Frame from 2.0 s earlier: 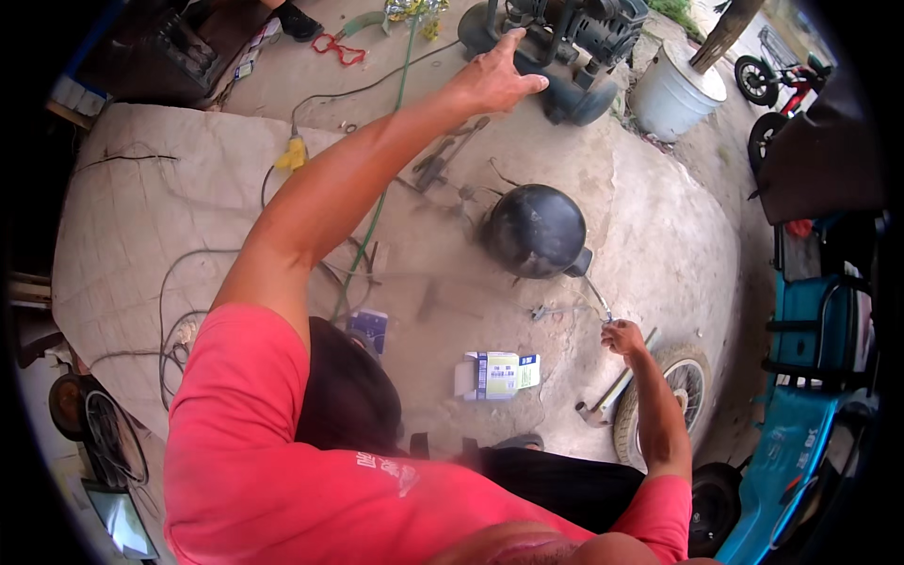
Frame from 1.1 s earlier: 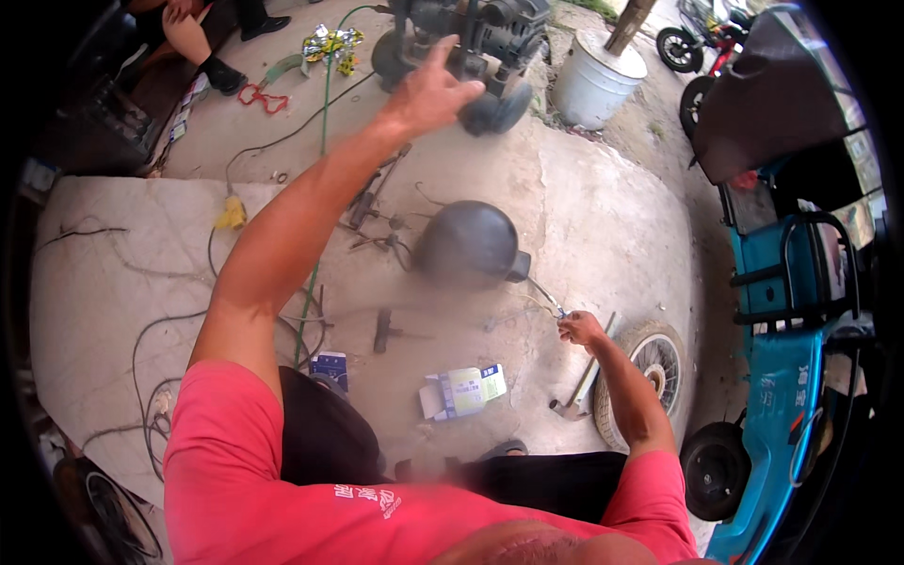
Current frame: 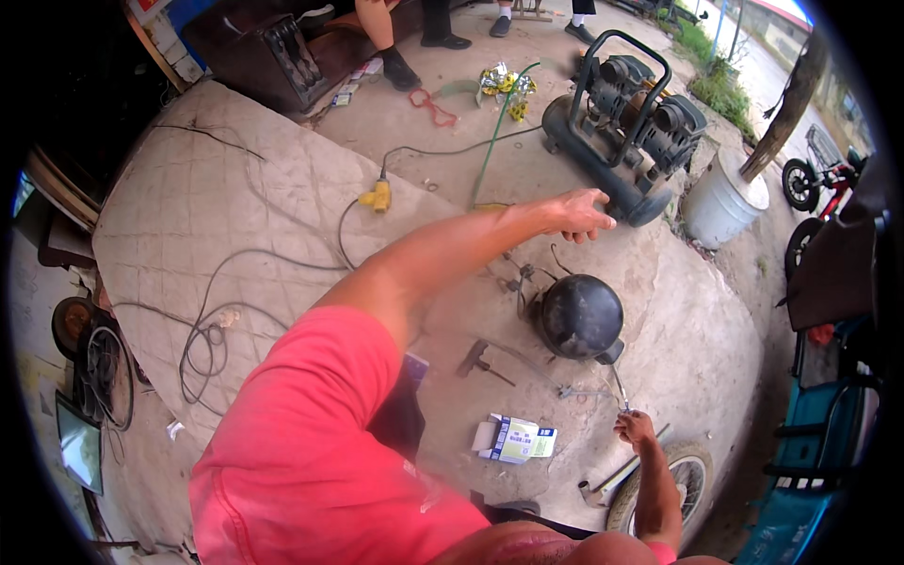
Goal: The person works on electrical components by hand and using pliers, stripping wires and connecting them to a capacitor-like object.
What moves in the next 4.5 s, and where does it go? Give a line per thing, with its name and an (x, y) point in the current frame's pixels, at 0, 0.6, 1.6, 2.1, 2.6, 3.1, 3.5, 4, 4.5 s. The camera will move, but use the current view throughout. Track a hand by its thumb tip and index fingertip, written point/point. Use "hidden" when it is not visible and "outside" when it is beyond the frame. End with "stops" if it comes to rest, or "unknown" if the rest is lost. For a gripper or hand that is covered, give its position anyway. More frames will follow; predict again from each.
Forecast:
grey power cord with plug: (520, 360) (520, 360) (520, 360) (520, 360) (520, 360) (520, 360) (520, 360) (520, 360) (373, 258)
left hand: (612, 228)/(602, 202) (627, 316)/(664, 277) (521, 426)/(538, 421) (536, 378)/(560, 359) (554, 340)/(570, 319) (505, 439)/(517, 428) (504, 373)/(505, 358) (428, 244)/(418, 241) (363, 229)/(356, 232)
right hand: (620, 416)/(619, 420) (618, 416)/(618, 418) (591, 464)/(594, 468) (556, 466)/(560, 469) (540, 442)/(548, 445) (536, 431)/(541, 430) (531, 432)/(535, 434) (526, 425)/(529, 429) (522, 417)/(528, 422)

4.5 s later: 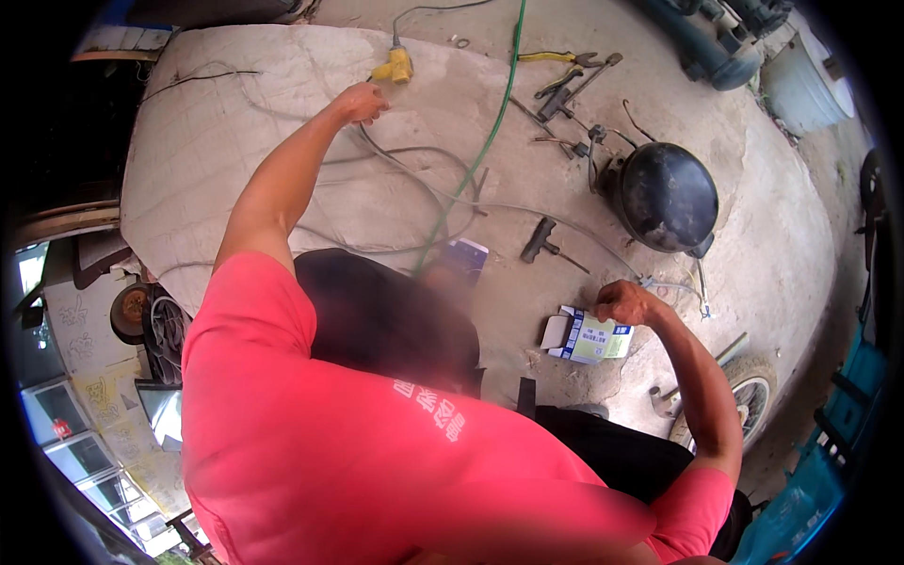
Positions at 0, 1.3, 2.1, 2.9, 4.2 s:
grey power cord with plug: (381, 150) (428, 113) (506, 200) (513, 191) (561, 335)
left hand: (388, 106)/(381, 111) (465, 160)/(467, 164) (500, 203)/(524, 200) (428, 17)/(450, 29) (501, 379)/(502, 362)
right hand: (598, 312)/(603, 317) (583, 295)/(581, 293) (533, 289)/(532, 290) (541, 350)/(538, 339) (558, 254)/(550, 252)

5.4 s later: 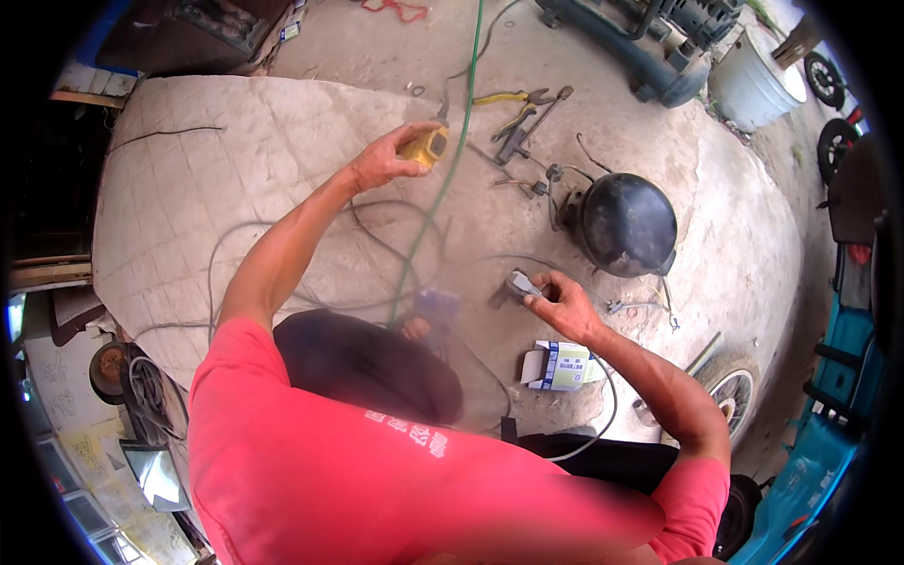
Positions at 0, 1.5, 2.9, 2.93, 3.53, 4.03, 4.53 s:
yellow extension socket: (425, 145) (523, 241) (470, 158) (461, 150) (440, 122) (450, 102) (393, 70)
grey power cord with plug: (524, 285) (560, 227) (524, 131) (517, 131) (501, 132) (493, 123) (514, 137)
black power cord with plug: (442, 117) (531, 186) (502, 152) (494, 150) (474, 139) (468, 128) (495, 133)
left hand: (425, 172)/(438, 127) (504, 239)/(522, 158) (426, 139)/(462, 118) (422, 133)/(459, 116) (436, 78)/(446, 93) (433, 56)/(444, 89) (385, 33)/(406, 58)
right hand: (528, 299)/(532, 285) (553, 246)/(548, 238) (500, 167)/(498, 150) (496, 167)/(494, 153) (479, 152)/(488, 171) (475, 139)/(483, 162) (491, 153)/(497, 168)

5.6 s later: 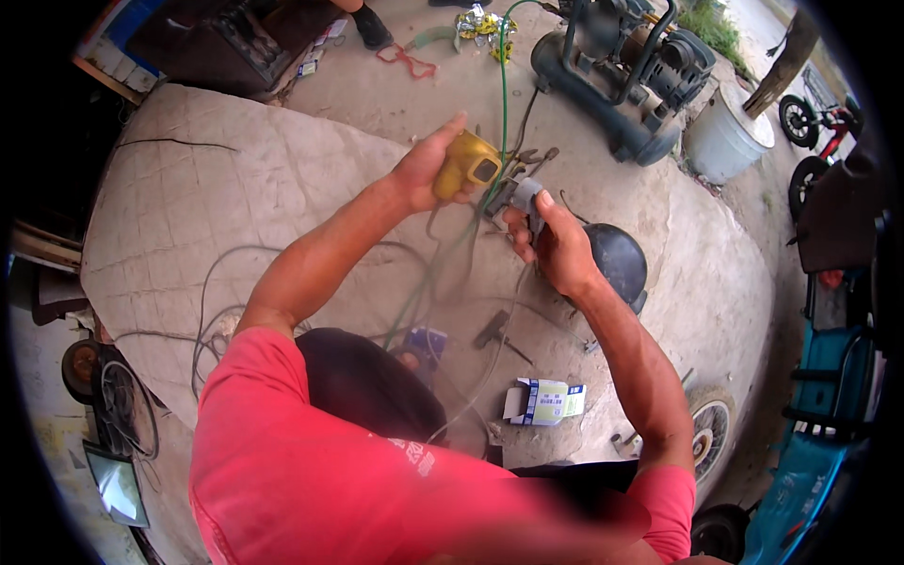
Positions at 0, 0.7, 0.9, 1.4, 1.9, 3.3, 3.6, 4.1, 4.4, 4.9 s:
yellow extension socket: (470, 164) (476, 195) (475, 201) (476, 215) (478, 223) (475, 233) (473, 234) (472, 218) (480, 236) (479, 246)
grey power cord with plug: (528, 198) (499, 244) (500, 250) (499, 255) (498, 262) (496, 264) (495, 265) (504, 243) (510, 265) (504, 269)
left hand: (461, 114)/(484, 152) (491, 150)/(496, 195) (495, 155)/(494, 201) (501, 177)/(493, 214) (501, 184)/(492, 216) (485, 197)/(477, 219) (481, 195)/(477, 220) (472, 174)/(482, 207) (491, 201)/(481, 218) (489, 211)/(479, 228)
right hand: (543, 190)/(511, 214) (496, 267)/(518, 241) (498, 272)/(518, 245) (498, 277)/(518, 252) (500, 285)/(521, 266) (497, 286)/(520, 269) (501, 288)/(516, 259) (512, 263)/(521, 275) (512, 253)/(520, 299) (505, 254)/(507, 300)

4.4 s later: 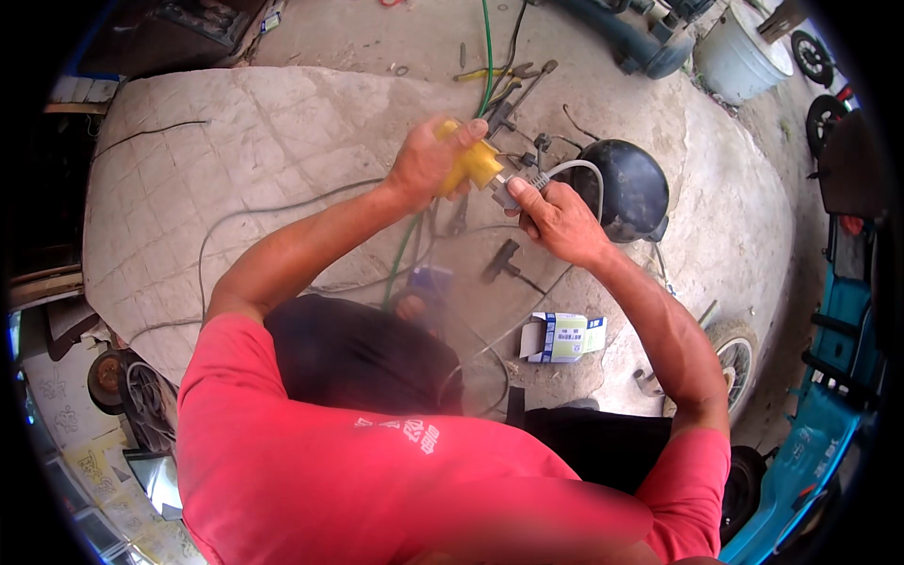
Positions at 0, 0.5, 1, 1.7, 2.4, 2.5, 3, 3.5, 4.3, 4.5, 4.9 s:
yellow extension socket: (473, 161) (473, 173) (471, 194) (476, 207) (472, 216) stops
grey power cord with plug: (511, 192) (505, 197) (499, 222) (506, 236) (490, 250) (488, 251) (486, 256) stops
left hand: (480, 120)/(473, 141) (479, 132)/(472, 153) (481, 152)/(475, 169) (490, 168)/(483, 182) (483, 180)/(477, 194) (480, 181)/(474, 195) (481, 186)/(475, 199) (489, 189)/(481, 201) stops
right hand: (512, 178)/(527, 230) (504, 180)/(512, 231) (500, 210)/(513, 263) (498, 231)/(498, 260) (478, 264)/(499, 260) (475, 264)/(495, 291) (474, 268)/(489, 298) (476, 270)/(483, 277) (479, 264)/(480, 273) (477, 264)/(482, 277) (476, 267)/(487, 285)

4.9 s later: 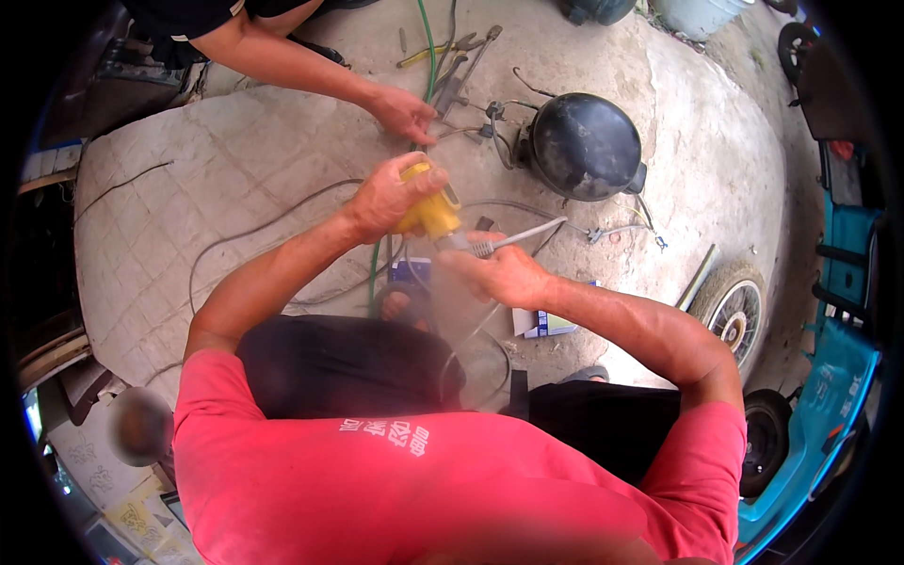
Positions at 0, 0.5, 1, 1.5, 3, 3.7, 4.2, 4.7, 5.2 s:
grey power cord with plug: (455, 246) (458, 245) (458, 246) (461, 248) (471, 248) stops
left hand: (440, 170)/(440, 181) (444, 169)/(443, 184) (447, 171)/(446, 184) (451, 174)/(447, 187) (456, 177)/(449, 185) (457, 177)/(452, 186) (453, 175)/(452, 186) stops

